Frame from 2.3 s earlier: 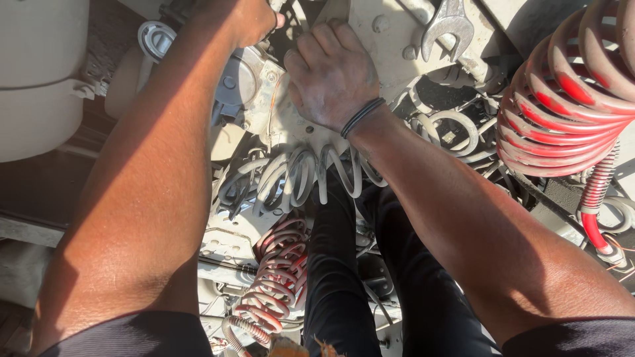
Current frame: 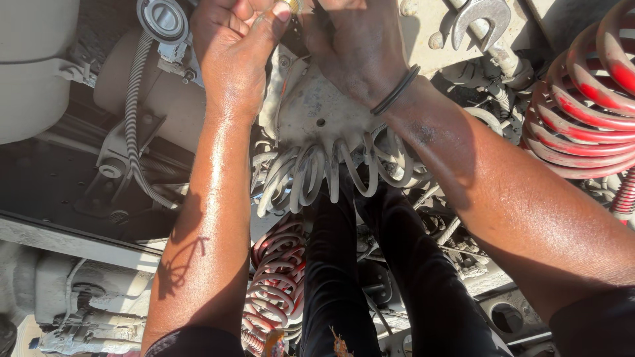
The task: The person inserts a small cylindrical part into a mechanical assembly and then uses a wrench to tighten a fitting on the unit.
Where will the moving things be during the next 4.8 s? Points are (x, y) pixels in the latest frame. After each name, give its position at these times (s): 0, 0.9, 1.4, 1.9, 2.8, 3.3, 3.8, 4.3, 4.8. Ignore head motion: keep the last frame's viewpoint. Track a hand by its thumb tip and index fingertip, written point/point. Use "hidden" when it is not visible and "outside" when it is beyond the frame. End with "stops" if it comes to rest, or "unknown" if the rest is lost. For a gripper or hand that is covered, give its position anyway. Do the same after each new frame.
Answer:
hose end with brass fitting: (296, 6) (296, 8) (300, 15) (301, 19) (292, 13) (286, 20) (283, 25) (262, 25) (269, 21)
left hand: (282, 14)/(271, 16) (287, 16)/outside (290, 18)/(286, 1) (286, 23)/(279, 7) (271, 19)/(266, 5) (276, 24)/(275, 7) (266, 10)/(266, 7) (240, 4)/(239, 4) (254, 1)/(251, 2)
right hand: (313, 10)/(311, 0) (323, 18)/(300, 0) (314, 23)/(301, 17) (322, 23)/(302, 20) (305, 13)/(305, 20) (316, 12)/(299, 8) (310, 25)/outside (293, 33)/outside (301, 34)/outside

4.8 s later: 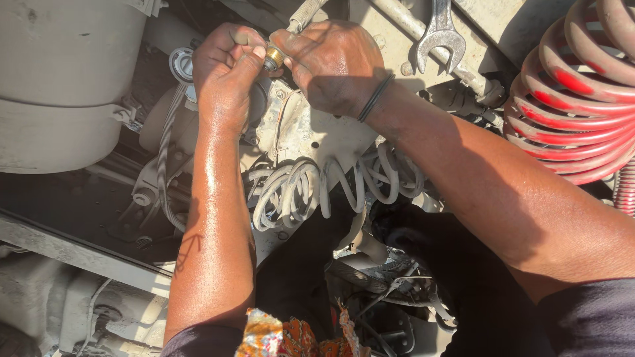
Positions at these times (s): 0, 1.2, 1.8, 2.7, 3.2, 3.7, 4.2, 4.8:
hose end with brass fitting: (273, 58) (281, 49) (309, 75) (310, 89) (317, 94) (314, 88) (319, 93) (322, 94)
left hand: (262, 45)/(260, 46) (270, 47)/(276, 40) (298, 67)/(292, 68) (295, 88)/(303, 86) (304, 91)/(309, 88) (306, 91)/(308, 84) (307, 93)/(309, 88) (312, 95)/(314, 88)
right hand: (297, 66)/(276, 33) (304, 63)/(286, 54) (324, 77)/(307, 63) (317, 88)/(313, 79) (333, 84)/(318, 73) (328, 82)/(314, 67) (327, 94)/(315, 72) (328, 92)/(314, 74)

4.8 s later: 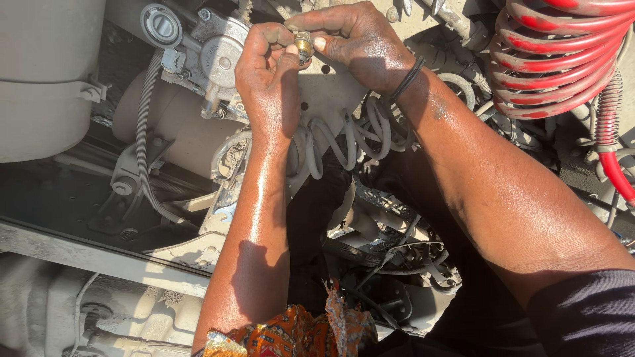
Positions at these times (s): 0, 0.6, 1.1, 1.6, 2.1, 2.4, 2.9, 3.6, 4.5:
hose end with brass fitting: (304, 47) (306, 46) (309, 49) (309, 50) (313, 53) (316, 53) (312, 49) (317, 51) (319, 54)
left hand: (293, 48)/(294, 38) (295, 55)/(299, 36) (296, 56)/(302, 44) (293, 46)/(303, 41) (299, 50)/(303, 42) (304, 52)/(309, 35) (306, 56)/(305, 42) (305, 57)/(310, 45) (319, 68)/(312, 40)
right hand: (311, 45)/(293, 25) (314, 42)/(295, 21) (312, 47)/(293, 27) (313, 41)/(295, 28) (318, 34)/(315, 63) (325, 42)/(312, 58) (327, 46)/(312, 54) (334, 52)/(313, 54) (333, 47)/(314, 59)

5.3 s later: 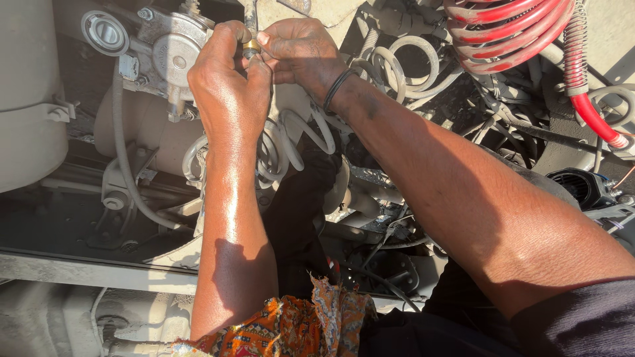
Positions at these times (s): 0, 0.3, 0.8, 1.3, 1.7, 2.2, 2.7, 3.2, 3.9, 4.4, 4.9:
hose end with brass fitting: (251, 45) (249, 48) (250, 47) (251, 43) (251, 38) (254, 39) (254, 31) (243, 22) (246, 19) (249, 20) (256, 23)
left hand: (254, 58)/(246, 35) (253, 60)/(247, 39) (253, 54)/(245, 39) (252, 55)/(246, 32) (253, 53)/(244, 42) (243, 54)/(243, 41) (270, 43)/(245, 39) (254, 32)/(228, 19) (249, 36)/(234, 18) (248, 32)/(237, 14) (257, 34)/(246, 21)
right hand: (262, 36)/(254, 47) (260, 38)/(259, 53) (253, 27)/(252, 48) (257, 36)/(253, 46) (260, 37)/(251, 44) (266, 36)/(255, 43) (264, 40)/(247, 37) (266, 38)/(264, 39) (261, 50)/(259, 13) (263, 32)/(265, 26) (270, 26)/(278, 27)

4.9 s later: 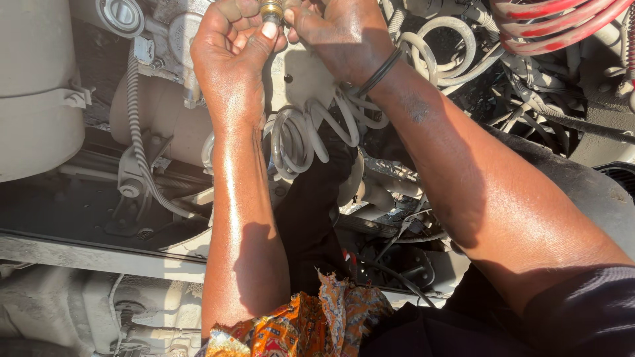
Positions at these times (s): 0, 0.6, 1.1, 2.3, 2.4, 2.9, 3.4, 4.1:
hose end with brass fitting: (271, 11) (275, 8) (282, 15) (256, 21) (255, 26) (260, 28) (259, 25) (271, 11)
left hand: (272, 23)/(261, 8) (279, 23)/(262, 3) (280, 24)/outside (238, 28)/(246, 16) (236, 20)/(241, 21) (238, 12)/(244, 16) (235, 7)/(239, 27) (251, 12)/outside
right hand: (285, 13)/(293, 14) (280, 24)/(285, 11) (283, 25)/(285, 1) unknown

